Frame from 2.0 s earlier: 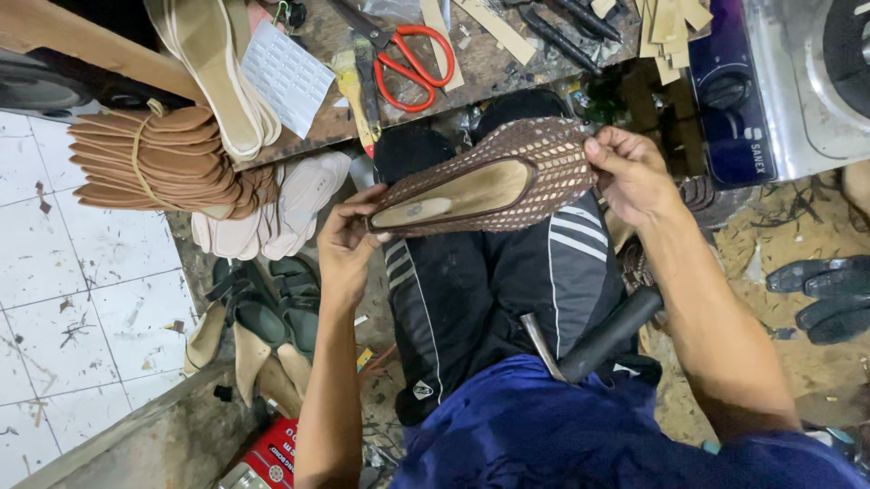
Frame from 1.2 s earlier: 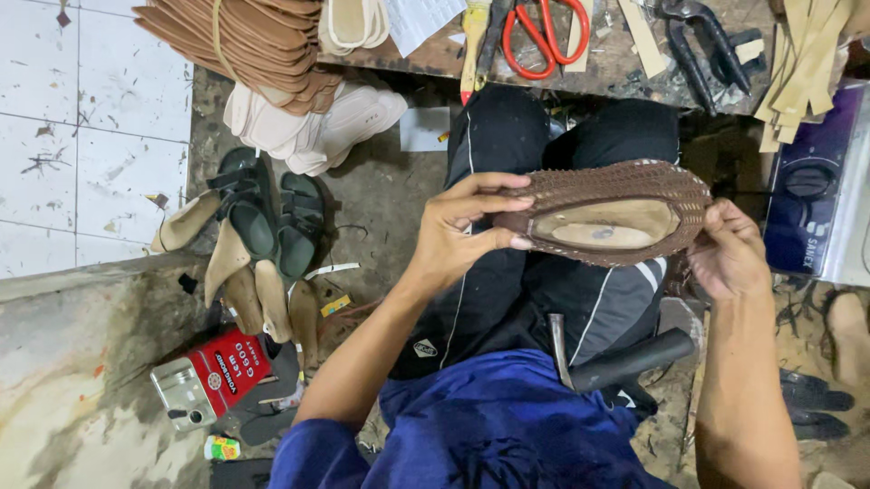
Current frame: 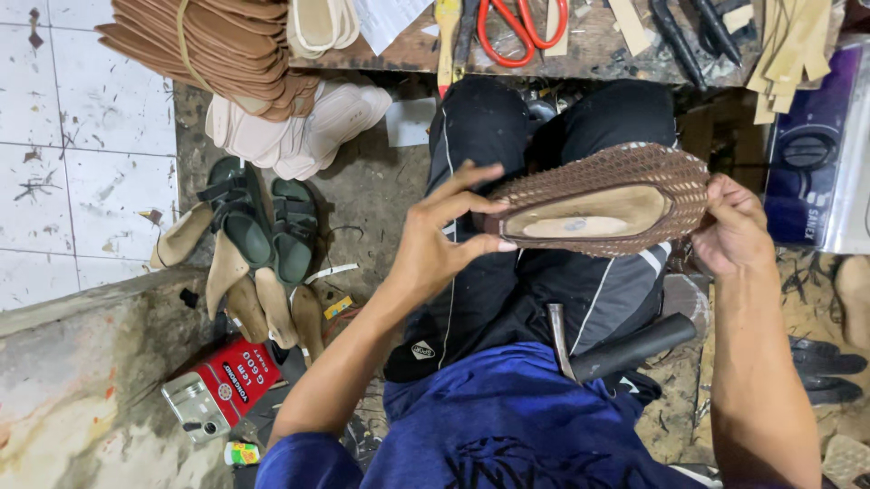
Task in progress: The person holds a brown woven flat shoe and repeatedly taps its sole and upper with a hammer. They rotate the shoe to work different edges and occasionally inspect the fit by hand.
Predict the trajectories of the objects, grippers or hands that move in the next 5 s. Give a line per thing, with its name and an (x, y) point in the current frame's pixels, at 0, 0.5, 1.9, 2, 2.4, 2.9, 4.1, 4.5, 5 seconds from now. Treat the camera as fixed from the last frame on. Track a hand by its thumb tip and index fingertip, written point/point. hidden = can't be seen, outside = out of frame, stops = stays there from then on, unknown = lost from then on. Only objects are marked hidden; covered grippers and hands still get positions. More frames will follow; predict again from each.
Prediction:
brown woven flat shoe on a wooden last: (598, 204) (601, 201) (601, 187) (588, 156) (476, 58) (493, 57) (520, 86) (514, 112) (525, 194)
cobbler's hammer with black handle: (617, 353) (617, 353) (617, 353) (617, 353) (617, 353) (617, 353) (617, 353) (617, 353) (573, 344)
black metal pincers: (691, 27) (691, 27) (691, 27) (691, 27) outside outside (560, 135) (534, 153) (516, 354)
left hand: (504, 246)/(500, 207) (514, 245)/(514, 207) (649, 217)/(692, 167) (599, 167)/(607, 105) (464, 5)/outside (495, 6)/outside (511, 90)/outside (508, 68)/(532, 11) (524, 108)/(527, 5)
right hand: (711, 185)/(710, 198) (697, 182)/(699, 195) (760, 182)/(728, 189) (773, 82)/(738, 99) outside outside (529, 168)/(560, 143) (524, 182)/(557, 158) (554, 348)/(563, 316)

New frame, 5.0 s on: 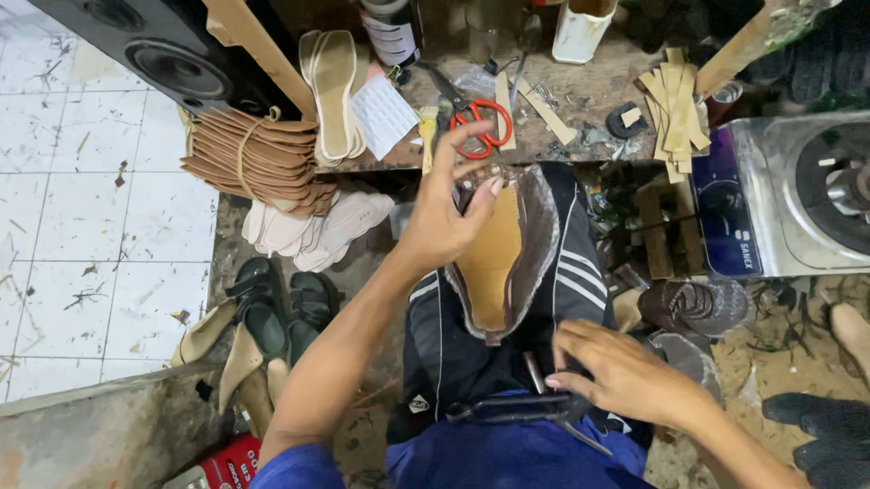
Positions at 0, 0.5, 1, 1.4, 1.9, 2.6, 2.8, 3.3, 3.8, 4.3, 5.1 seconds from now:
brown woven flat shoe on a wooden last: (500, 253) (519, 281) (519, 286) (517, 286) (518, 287) (493, 252) (512, 236) (480, 230) (488, 233) (514, 323) (522, 355)
cobbler's hammer with black handle: (571, 387) (683, 405) (601, 281) (623, 293) (608, 131) (616, 136) stops
left hand: (490, 194)/(479, 134) (522, 220)/(513, 172) (525, 249)/(530, 214) (524, 253)/(524, 217) (516, 277)/(510, 241) (464, 222)/(453, 175) (467, 237)/(456, 194) (459, 211)/(478, 208) (462, 197)/(485, 187) (506, 334)/(503, 315) (475, 319)/(472, 328)
right hand: (558, 398)/(564, 369) (716, 441)/(715, 408) (565, 290)/(576, 269) (562, 275)/(574, 257) (603, 153)/(631, 144) (562, 277)/(530, 254) (578, 290)/(587, 253) (489, 355)/(496, 344) (559, 322)/(556, 318) (579, 299)/(562, 280) (574, 318)/(583, 323)

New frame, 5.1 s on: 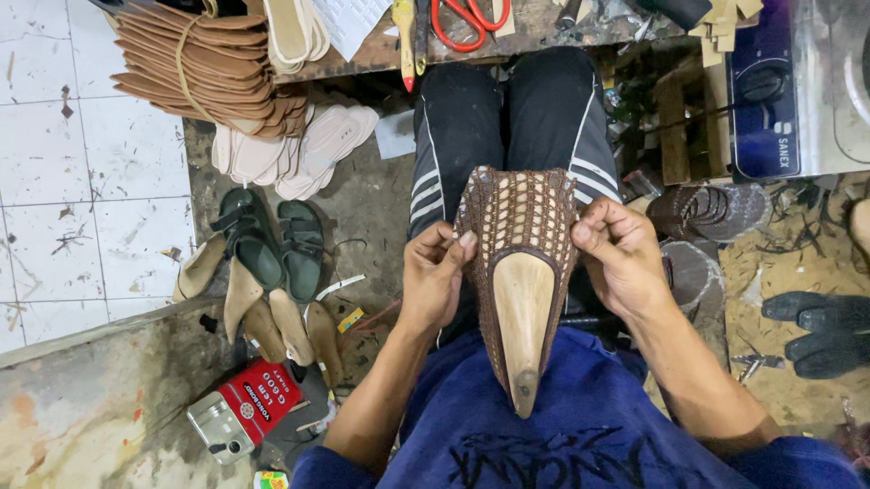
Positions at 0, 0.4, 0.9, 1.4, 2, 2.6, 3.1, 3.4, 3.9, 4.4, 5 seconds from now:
brown woven flat shoe on a wooden last: (519, 272) (518, 276) (516, 283) (518, 287) (521, 89) (516, 113) (515, 126) (522, 111) (524, 112) (532, 110) (480, 98)
black metal pincers: (585, 322) (585, 322) (585, 322) (585, 322) (515, 306) (595, 151) (596, 156) (593, 144) (591, 148) (659, 168) (559, 164)
left hand: (467, 237)/(464, 246) (465, 243)/(464, 231) (466, 236)/(461, 245) (467, 235)/(562, 238) (573, 107)/(554, 61) (547, 118)/(552, 73) (539, 150)/(558, 104) (534, 138)/(558, 82) (569, 104)/(572, 65) (562, 119)/(574, 53) (428, 105)/(399, 74)
right hand: (578, 228)/(587, 233) (575, 233)/(587, 231) (573, 238)/(583, 234) (566, 230)/(576, 227) (514, 319)/(519, 298) (586, 182)/(585, 164) (586, 183)/(611, 173) (584, 166)/(602, 150) (589, 175)/(613, 159) (628, 144)/(625, 123) (545, 177)/(554, 186)

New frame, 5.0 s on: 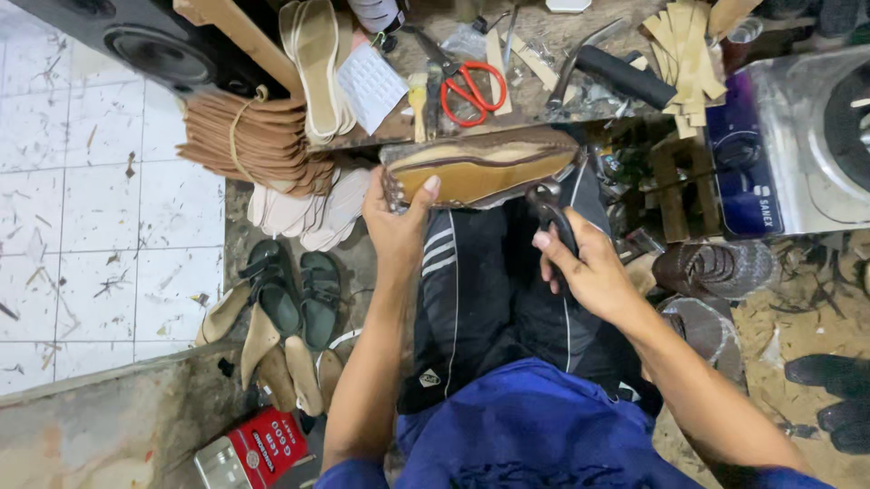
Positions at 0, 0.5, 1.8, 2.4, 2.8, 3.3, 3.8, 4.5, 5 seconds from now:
brown woven flat shoe on a wooden last: (478, 168) (491, 190) (498, 173) (493, 171) (521, 233) (495, 176) (502, 190) (468, 174) (470, 182)
black metal pincers: (553, 224) (490, 269) (486, 232) (463, 253) (487, 340) stops
left hand: (435, 174)/(411, 149) (445, 248)/(439, 218) (449, 214)/(440, 179) (434, 222)/(432, 170) (439, 254)/(447, 214) (485, 215)/(481, 182) (487, 232)/(484, 190) (444, 177)/(459, 160) (438, 171)/(465, 160)
right hand: (539, 235)/(548, 243) (485, 295)/(479, 273) (481, 249)/(493, 240) (460, 264)/(471, 252) (574, 197)/(572, 172) (539, 257)/(534, 229) (584, 203)/(576, 203) (574, 199)/(567, 199) (574, 196)/(567, 196)

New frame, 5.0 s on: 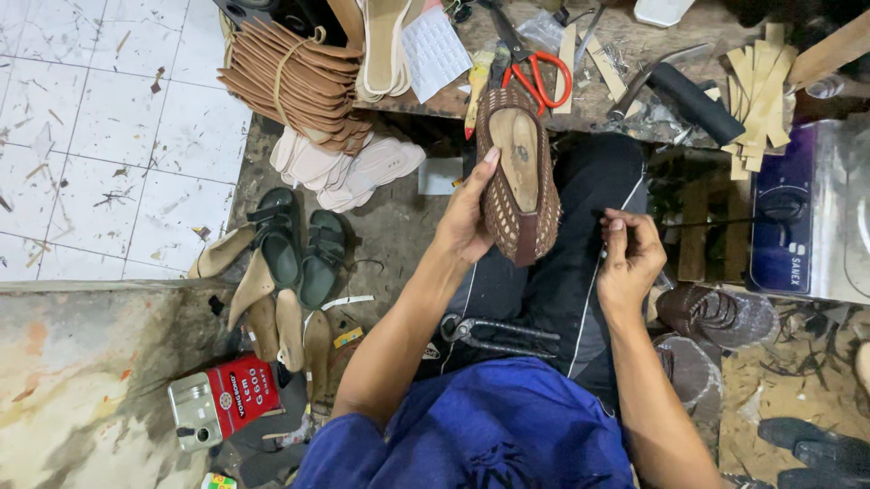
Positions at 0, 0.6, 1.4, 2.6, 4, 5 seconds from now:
brown woven flat shoe on a wooden last: (517, 177) (555, 196) (637, 172) (621, 185) (608, 185) (603, 198)
black metal pincers: (498, 336) (498, 336) (551, 319) (684, 242) (673, 202) (658, 190)
left hand: (489, 159)/(516, 154) (503, 161)/(496, 121) (669, 182)/(685, 119) (633, 208)/(666, 149) (641, 193)/(689, 130) (634, 157)/(655, 126)
right hand: (617, 215)/(608, 213) (624, 252)/(586, 234) (546, 334)/(548, 317) (684, 264)/(669, 258) (675, 232)/(694, 211) (676, 220)/(687, 204)

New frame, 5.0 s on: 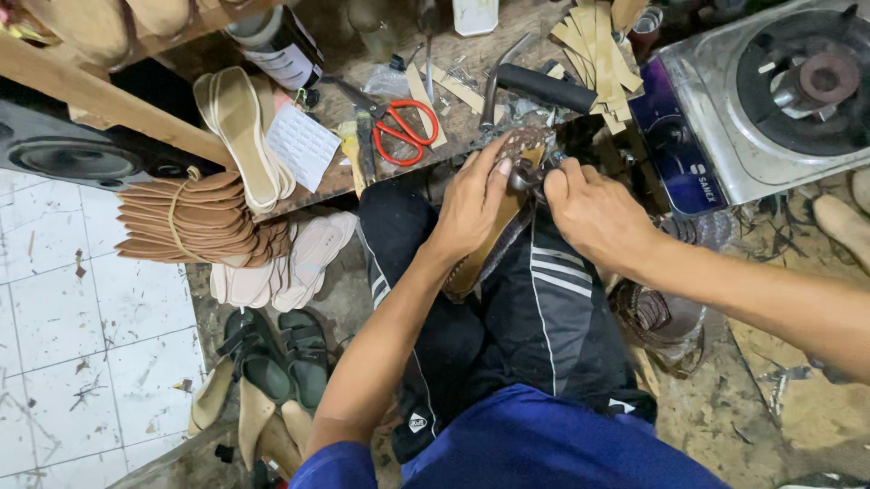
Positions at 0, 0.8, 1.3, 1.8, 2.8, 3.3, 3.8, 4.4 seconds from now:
brown woven flat shoe on a wooden last: (495, 211) (493, 219) (492, 221) (491, 223) (469, 264) (470, 263) (480, 273) (482, 275)
cobbler's hammer with black handle: (531, 84) (531, 84) (531, 84) (531, 84) (524, 78) (527, 85) (520, 220) (490, 196)
black metal pincers: (537, 183) (535, 181) (532, 187) (528, 198) (532, 389) stops
left hand: (501, 166)/(505, 131) (500, 165)/(504, 142) (504, 166)/(508, 140) (503, 169)/(508, 144) (448, 198)/(468, 192) (472, 224)/(467, 187) (474, 219)/(463, 177) (477, 227)/(465, 187)
right hand: (563, 204)/(564, 187) (553, 204)/(564, 187) (564, 213)/(565, 198) (539, 221)/(557, 204) (543, 88)/(556, 73) (529, 124)/(544, 103) (520, 250)/(521, 228) (494, 239)/(499, 216)

